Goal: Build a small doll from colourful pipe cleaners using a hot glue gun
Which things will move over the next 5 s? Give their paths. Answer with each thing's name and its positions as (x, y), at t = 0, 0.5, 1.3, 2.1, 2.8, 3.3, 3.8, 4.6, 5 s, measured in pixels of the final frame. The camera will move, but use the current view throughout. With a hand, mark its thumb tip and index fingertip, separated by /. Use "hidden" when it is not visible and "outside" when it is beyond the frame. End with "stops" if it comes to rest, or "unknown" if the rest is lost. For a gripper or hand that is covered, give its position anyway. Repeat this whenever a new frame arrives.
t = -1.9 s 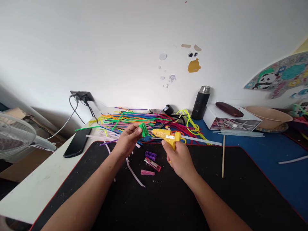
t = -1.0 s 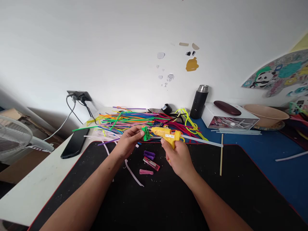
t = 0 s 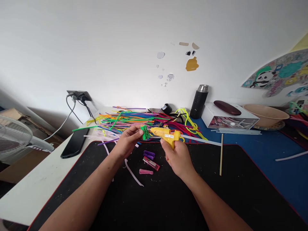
yellow hot glue gun: (167, 135) (167, 135) (165, 136) (169, 148) (172, 159) (174, 160) (173, 159) (183, 157) (183, 157)
green pipe cleaner doll body: (145, 133) (143, 132) (142, 129) (133, 123) (134, 125) (135, 125) (135, 125) (127, 120) (131, 122)
left hand: (144, 131)/(145, 128) (142, 130)/(143, 127) (141, 128)/(139, 125) (131, 122)/(129, 123) (132, 123)/(132, 124) (132, 124)/(133, 125) (134, 124)/(134, 125) (124, 118)/(124, 120) (128, 121)/(127, 121)
right hand: (161, 138)/(168, 153) (160, 139)/(168, 153) (159, 140)/(164, 152) (173, 142)/(168, 150) (176, 148)/(169, 161) (177, 158)/(181, 173) (176, 160)/(185, 172) (149, 153)/(150, 153) (149, 149)/(149, 152)

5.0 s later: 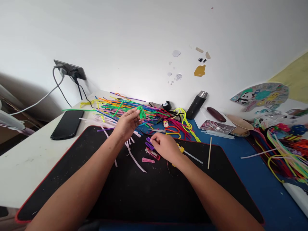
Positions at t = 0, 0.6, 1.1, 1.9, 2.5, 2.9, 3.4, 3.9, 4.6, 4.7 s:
green pipe cleaner doll body: (141, 113) (147, 117) (154, 123) (159, 129) stops
folded purple pipe cleaner piece: (149, 140) (153, 140) (162, 128) stops
left hand: (141, 111)/(137, 111) (146, 115)/(143, 116) (155, 122)/(152, 121) (162, 129)/(159, 125) (163, 129)/(159, 125) (164, 130)/(158, 128) (164, 130)/(157, 128) (160, 126)/(157, 124) stops
right hand: (152, 140)/(152, 143) (154, 138)/(155, 141) (163, 126)/(162, 129) (163, 127)/(162, 130) (163, 127)/(163, 130) (162, 127)/(163, 131) (163, 127)/(162, 131) (165, 129)/(164, 131) (163, 131)/(163, 133) (163, 131)/(163, 133)

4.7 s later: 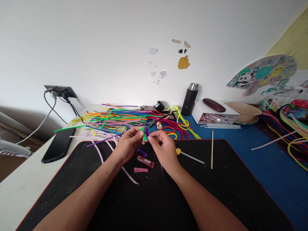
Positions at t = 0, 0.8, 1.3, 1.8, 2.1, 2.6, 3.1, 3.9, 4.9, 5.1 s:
green pipe cleaner doll body: (144, 134) (135, 127) (145, 136) (147, 142) (150, 136) (149, 134) (149, 135) (150, 138) (150, 139) (147, 134)
folded purple pipe cleaner piece: (147, 132) (137, 126) (147, 137) (149, 145) (152, 139) (151, 136) (151, 137) (150, 138) (149, 143) (148, 136)
left hand: (145, 132)/(142, 131) (135, 125)/(134, 126) (144, 133)/(145, 130) (146, 134)/(148, 139) (149, 139)/(149, 133) (149, 136)/(148, 132) (151, 138)/(149, 134) (149, 136)/(150, 135) (149, 140)/(149, 135) (146, 137)/(147, 129)
right hand: (149, 136)/(150, 138) (147, 138)/(151, 146) (154, 131)/(151, 132) (150, 134)/(152, 138) (154, 131)/(158, 135) (153, 132)/(153, 134) (154, 131)/(154, 136) (153, 132)/(153, 137) (150, 134)/(149, 133) (154, 130)/(151, 131)

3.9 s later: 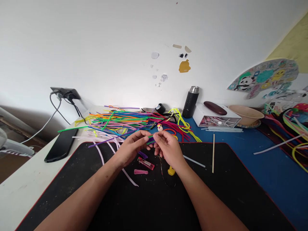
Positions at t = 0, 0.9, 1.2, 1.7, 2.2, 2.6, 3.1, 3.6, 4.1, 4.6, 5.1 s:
folded purple pipe cleaner piece: (151, 140) (149, 145) (148, 138) (148, 145) (148, 146) (150, 145) (152, 143) (154, 142) (153, 145) stops
left hand: (149, 138)/(151, 136) (150, 142)/(149, 137) (147, 138)/(147, 130) (149, 138)/(149, 131) (148, 136)/(149, 133) (138, 127)/(139, 130) (132, 125)/(131, 130) (120, 118)/(114, 131) (143, 133)/(138, 138) (142, 136)/(143, 134) (145, 133)/(151, 142)
right hand: (153, 134)/(153, 138) (151, 136)/(150, 135) (155, 132)/(151, 132) (150, 137)/(150, 138) (152, 134)/(151, 137) (154, 132)/(154, 137) (153, 133)/(153, 137) (154, 132)/(155, 137) (152, 134)/(153, 139) (150, 136)/(151, 141) (152, 134)/(152, 137)

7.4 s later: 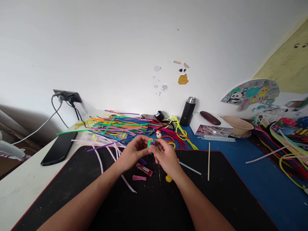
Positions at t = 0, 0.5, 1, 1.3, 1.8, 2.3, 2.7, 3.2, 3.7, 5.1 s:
folded purple pipe cleaner piece: (152, 148) (149, 145) (147, 142) (150, 142) (146, 142) (148, 145) (149, 145) (149, 145) (147, 140) (152, 146)
left hand: (154, 150)/(151, 143) (154, 151)/(151, 144) (149, 143)/(148, 141) (151, 146)/(151, 144) (148, 142)/(148, 143) (150, 145)/(151, 145) (150, 145)/(152, 144) (150, 146)/(152, 145) (148, 141)/(148, 139) (152, 145)/(150, 143)
right hand: (149, 145)/(150, 145) (150, 143)/(151, 147) (152, 141)/(150, 143) (151, 144)/(150, 144) (152, 141)/(150, 143) (152, 141)/(153, 147) (155, 139)/(155, 148) (153, 140)/(155, 148) (155, 139)/(154, 145) (155, 138)/(157, 145)

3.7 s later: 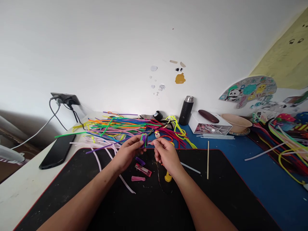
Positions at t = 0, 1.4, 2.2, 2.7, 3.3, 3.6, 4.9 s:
green pipe cleaner doll body: (144, 140) (148, 144) (149, 144) (149, 144) (149, 147) (149, 151) (149, 145)
folded purple pipe cleaner piece: (145, 141) (150, 146) (150, 146) (150, 147) (149, 149) (148, 155) (150, 150)
left hand: (145, 142)/(146, 139) (150, 145)/(148, 143) (150, 147)/(148, 144) (148, 144)/(149, 144) (149, 144)/(148, 146) (150, 149)/(147, 148) (148, 145)/(148, 144)

